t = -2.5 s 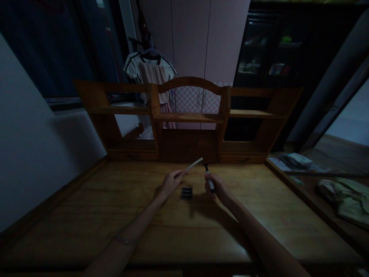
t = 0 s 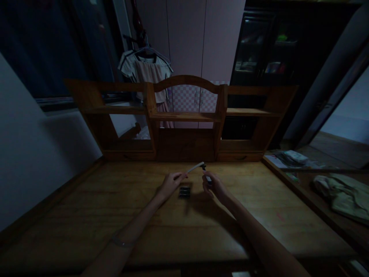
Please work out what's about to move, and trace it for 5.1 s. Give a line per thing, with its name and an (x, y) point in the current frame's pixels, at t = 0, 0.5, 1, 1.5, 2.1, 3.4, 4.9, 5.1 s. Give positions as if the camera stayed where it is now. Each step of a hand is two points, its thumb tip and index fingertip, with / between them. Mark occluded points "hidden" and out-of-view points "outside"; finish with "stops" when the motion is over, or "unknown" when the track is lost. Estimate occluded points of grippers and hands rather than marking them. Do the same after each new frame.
white toothbrush with dark bristles: (189, 170) (184, 167) (183, 167) (186, 168) (184, 166) (183, 164) (188, 166) (187, 167)
black and silver razor handle: (208, 178) (206, 177) (205, 179) (205, 179) (205, 174) (209, 169) stops
right hand: (204, 172)/(208, 184) (204, 173)/(208, 184) (203, 174)/(207, 185) (202, 176)/(206, 185) (202, 175)/(199, 170) (206, 172)/(202, 165) (210, 172)/(205, 165) (209, 173)/(204, 169)

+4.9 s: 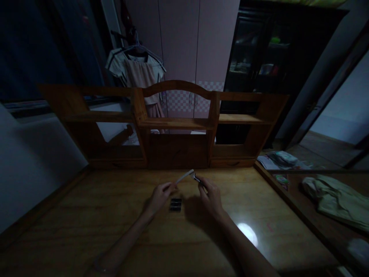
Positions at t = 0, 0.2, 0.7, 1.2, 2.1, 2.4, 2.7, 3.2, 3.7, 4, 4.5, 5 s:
white toothbrush with dark bristles: (178, 181) (177, 181) (180, 182) (177, 179) (179, 181) (170, 176) (155, 190) (145, 231) (140, 239) stops
left hand: (174, 184)/(177, 188) (173, 184)/(176, 187) (176, 186)/(178, 188) (174, 186)/(177, 188) (175, 186)/(178, 190) (169, 180)/(171, 186) (154, 188)/(154, 200) (152, 216)/(144, 227) (177, 213)/(180, 207) (177, 213)/(177, 204) stops
right hand: (201, 186)/(196, 178) (200, 186)/(195, 182) (201, 187)/(196, 182) (201, 188)/(196, 184) (201, 185)/(195, 183) (202, 185)/(196, 183) (203, 185)/(199, 182) (204, 185)/(201, 184) (203, 186)/(200, 185) (201, 188)/(198, 189) stops

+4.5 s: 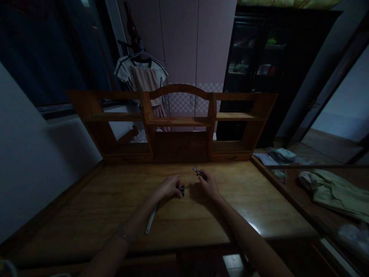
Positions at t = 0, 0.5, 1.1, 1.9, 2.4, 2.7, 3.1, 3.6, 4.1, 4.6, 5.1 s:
black and silver razor handle: (201, 174) (201, 175) (201, 175) (190, 179) (190, 180) (191, 179) (190, 179) (190, 179) (190, 178) (190, 180) (190, 181)
razor blade cartridge: (182, 187) (182, 187) (181, 187) (186, 176) (185, 178) (185, 177) (185, 178) stops
left hand: (181, 196)/(180, 188) (182, 195)/(181, 188) (182, 186)/(180, 188) (183, 174)/(185, 176) (182, 178)/(185, 175) (182, 177)/(185, 172) (182, 178)/(185, 173) (182, 178)/(186, 173) stops
right hand: (200, 176)/(197, 176) (200, 177)/(197, 176) (200, 177)/(197, 176) (189, 177)/(189, 184) (190, 176)/(187, 183) (190, 177)/(189, 184) (190, 177)/(193, 186) (190, 177)/(192, 186) (190, 178)/(192, 186) (190, 179)/(192, 187) (189, 181)/(189, 188)

